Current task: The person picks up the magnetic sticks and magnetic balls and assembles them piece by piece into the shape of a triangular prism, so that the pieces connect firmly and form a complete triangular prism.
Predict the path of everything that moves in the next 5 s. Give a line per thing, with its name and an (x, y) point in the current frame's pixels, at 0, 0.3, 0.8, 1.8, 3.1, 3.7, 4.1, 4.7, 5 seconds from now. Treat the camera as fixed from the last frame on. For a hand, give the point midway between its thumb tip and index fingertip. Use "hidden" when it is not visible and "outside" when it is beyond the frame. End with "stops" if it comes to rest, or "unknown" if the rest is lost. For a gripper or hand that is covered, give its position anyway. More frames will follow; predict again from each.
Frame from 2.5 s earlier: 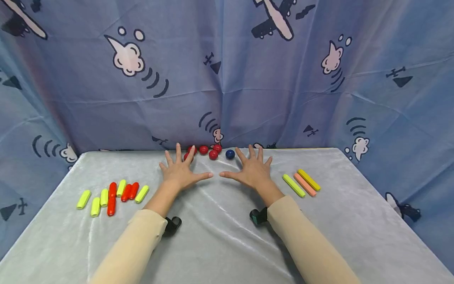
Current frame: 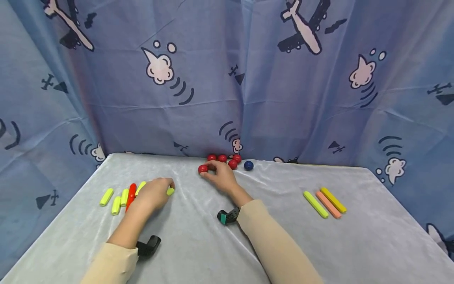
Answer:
red magnetic ball: (203, 170) (185, 175) (171, 176) (235, 164) (259, 173) (257, 175) (256, 175) (256, 189) (258, 190)
short neon yellow magnetic stick: (170, 191) (171, 191) (169, 192) (225, 172) (245, 169) (244, 171) (243, 172) (247, 182) (249, 183)
left hand: (179, 192) (180, 192) (179, 192) (234, 174) (244, 166) (238, 168) (239, 170) (244, 171) (239, 167)
right hand: (210, 169) (207, 168) (179, 177) (240, 165) (255, 169) (252, 173) (250, 173) stops

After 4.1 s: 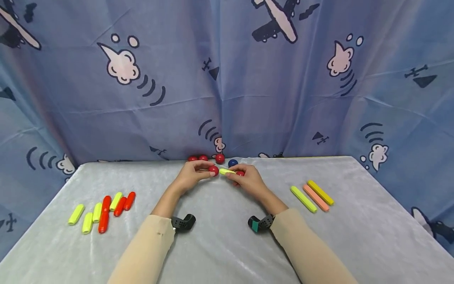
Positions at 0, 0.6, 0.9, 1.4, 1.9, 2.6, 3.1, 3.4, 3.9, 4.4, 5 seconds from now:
red magnetic ball: (240, 174) (241, 189) (242, 190) (242, 189) (242, 189) (242, 189) (241, 189) (241, 189) (243, 188) (242, 191) (242, 184)
red magnetic ball: (214, 170) (220, 171) (221, 171) (222, 170) (221, 171) (221, 170) (221, 170) (221, 170) (226, 164) (221, 173) (232, 159)
red magnetic ball: (192, 159) (192, 159) (192, 159) (192, 159) (192, 159) (192, 159) (192, 159) (192, 159) (194, 160) (196, 166) (205, 168)
short neon yellow magnetic stick: (227, 172) (231, 182) (234, 182) (233, 182) (233, 181) (233, 181) (233, 181) (233, 181) (236, 178) (233, 185) (237, 173)
short red magnetic stick: (130, 200) (130, 200) (130, 200) (130, 200) (130, 200) (166, 176) (212, 182) (212, 180) (216, 173) (212, 184) (219, 163)
left hand: (222, 170) (228, 171) (222, 167) (191, 164) (156, 183) (179, 173) (223, 178) (223, 176) (205, 160) (208, 165) (217, 167)
right hand: (234, 173) (231, 172) (232, 170) (231, 169) (231, 170) (231, 169) (231, 169) (231, 169) (235, 164) (230, 170) (240, 159)

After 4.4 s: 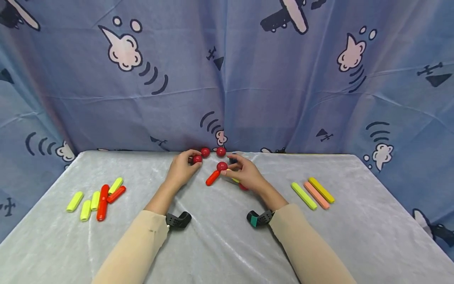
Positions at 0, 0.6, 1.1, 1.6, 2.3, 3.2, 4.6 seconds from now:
red magnetic ball: (243, 186) (244, 179) (244, 183) (246, 183) (236, 184) (230, 185) (221, 181)
red magnetic ball: (222, 167) (234, 153) (238, 155) (243, 155) (248, 157) hidden hidden
red magnetic ball: (197, 159) (207, 161) (211, 163) (218, 167) (219, 158) (224, 154) (224, 152)
short neon yellow magnetic stick: (234, 179) (239, 167) (241, 172) (244, 170) (241, 172) (240, 174) (234, 175)
short red magnetic stick: (213, 177) (221, 157) (224, 160) (228, 163) (232, 158) stops
short red magnetic stick: (116, 194) (116, 194) (116, 194) (116, 194) (120, 189) (216, 171) (222, 167)
left hand: (209, 158) (218, 161) (222, 162) (228, 165) (130, 192) (225, 170) (231, 171)
right hand: (232, 164) (242, 153) (241, 154) (243, 154) (247, 155) (243, 157) (242, 159)

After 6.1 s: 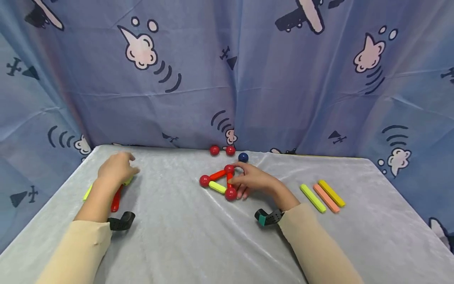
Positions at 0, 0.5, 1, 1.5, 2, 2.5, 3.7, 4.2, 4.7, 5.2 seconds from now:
red magnetic ball: (204, 181) (197, 185) (205, 171) (206, 168) (206, 168) (206, 168) (206, 168) (206, 168) (206, 168) (213, 166)
red magnetic ball: (231, 193) (216, 207) (203, 195) (202, 192) (202, 192) (202, 192) (202, 192) (202, 192) (202, 192) (190, 179)
red magnetic ball: (229, 170) (227, 182) (230, 181) (230, 180) (230, 180) (230, 180) (230, 180) (230, 180) (230, 180) (218, 188)
short neon yellow magnetic stick: (217, 187) (206, 196) (204, 182) (204, 178) (204, 178) (204, 178) (204, 178) (204, 178) (204, 178) (203, 172)
short neon yellow magnetic stick: (128, 181) (143, 171) (196, 159) (204, 160) (206, 158) (206, 158) (206, 158) (206, 158) (206, 158) (214, 156)
short red magnetic stick: (230, 181) (221, 193) (217, 188) (216, 186) (216, 186) (216, 186) (216, 186) (216, 186) (216, 186) (204, 183)
short red magnetic stick: (218, 175) (212, 184) (217, 177) (218, 175) (218, 175) (218, 175) (218, 175) (218, 175) (218, 175) (216, 178)
short red magnetic stick: (115, 205) (115, 205) (115, 205) (115, 205) (115, 205) (113, 202) (190, 169) (199, 177) (198, 174) (189, 166)
short red magnetic stick: (118, 186) (118, 186) (118, 186) (118, 186) (121, 184) (125, 183) (136, 178) (136, 178) (141, 174) (159, 162)
left hand: (149, 162) (155, 170) (204, 159) (215, 160) (156, 166) (133, 185) (201, 177) (211, 186) (154, 172) (172, 161)
right hand: (238, 174) (230, 187) (233, 184) (233, 184) (233, 183) (233, 183) (233, 182) (233, 181) (233, 181) (222, 185)

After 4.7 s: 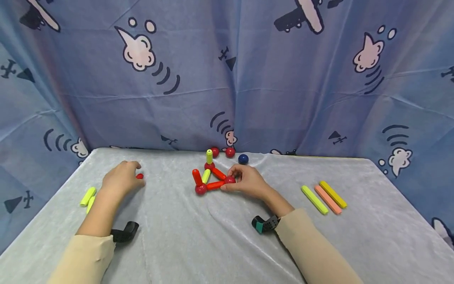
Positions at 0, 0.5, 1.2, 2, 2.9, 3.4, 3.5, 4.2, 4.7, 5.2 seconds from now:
red magnetic ball: (201, 189) (190, 182) (190, 180) stops
red magnetic ball: (230, 181) (218, 191) (211, 195) stops
red magnetic ball: (230, 151) (230, 151) (230, 151) (230, 151) (230, 151) (230, 151) (230, 151) (232, 133) (192, 153) (190, 156)
blue magnetic ball: (243, 159) (243, 159) (243, 159) (243, 159) (243, 158) (218, 149) stops
short red magnetic stick: (215, 185) (204, 186) (202, 186) stops
short red magnetic stick: (197, 177) (189, 169) stops
short red magnetic stick: (139, 177) (158, 165) (207, 180) (210, 184) stops
left hand: (152, 175) (171, 163) (218, 178) (198, 169) (200, 172) stops
right hand: (233, 183) (222, 188) (218, 190) (225, 188) (246, 157) (223, 147) (226, 144) (229, 134) (191, 156) unknown

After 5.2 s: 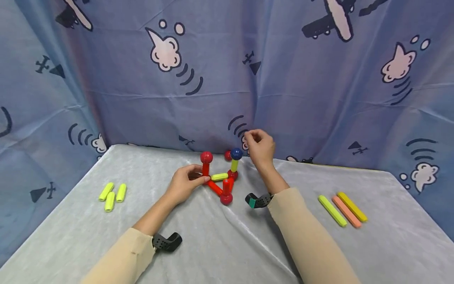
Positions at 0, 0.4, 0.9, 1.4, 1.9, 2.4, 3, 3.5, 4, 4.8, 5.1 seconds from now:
red magnetic ball: (233, 174) (233, 174) (233, 174) (234, 174) (235, 173) (236, 173) (249, 170) (249, 171) (249, 171) (249, 171) hidden
red magnetic ball: (206, 180) (206, 180) (206, 180) (206, 180) (206, 180) (214, 189) (235, 189) stops
red magnetic ball: (226, 199) (226, 199) (226, 199) (226, 199) (226, 199) (243, 198) (265, 192) stops
red magnetic ball: (228, 155) (228, 155) (249, 146) (229, 175) (228, 177) (246, 175) (270, 171) (272, 171) (272, 171) (272, 171) hidden
red magnetic ball: (206, 158) (206, 158) (206, 158) (206, 158) (206, 158) (216, 165) (238, 168) stops
blue magnetic ball: (236, 154) (236, 154) (236, 154) (236, 154) (236, 154) (239, 152) (254, 149) stops
short neon yellow magnetic stick: (219, 177) (219, 177) (219, 177) (219, 177) (219, 177) (226, 180) (244, 178) stops
short neon yellow magnetic stick: (234, 165) (234, 165) (234, 165) (234, 165) (234, 165) (237, 164) (250, 161) (251, 161) (251, 161) hidden hidden
short red magnetic stick: (215, 188) (215, 188) (215, 188) (215, 188) (215, 188) (229, 192) (250, 190) stops
short red magnetic stick: (231, 184) (231, 184) (231, 184) (234, 183) (236, 183) (238, 183) (257, 180) stops
short red magnetic stick: (206, 170) (206, 170) (206, 170) (206, 170) (206, 170) (216, 178) (237, 180) stops
short red magnetic stick: (226, 187) (226, 187) (226, 187) (226, 187) (226, 187) (245, 189) (268, 183) stops
long neon green magnetic stick: (333, 211) (333, 211) (333, 211) (333, 211) (333, 211) (333, 211) (333, 211) (333, 210) (333, 209) (257, 161) (254, 168)
left hand: (216, 174) (216, 175) (216, 174) (216, 175) (217, 177) (225, 186) (246, 188) (243, 190) (244, 185) (249, 167) (248, 167)

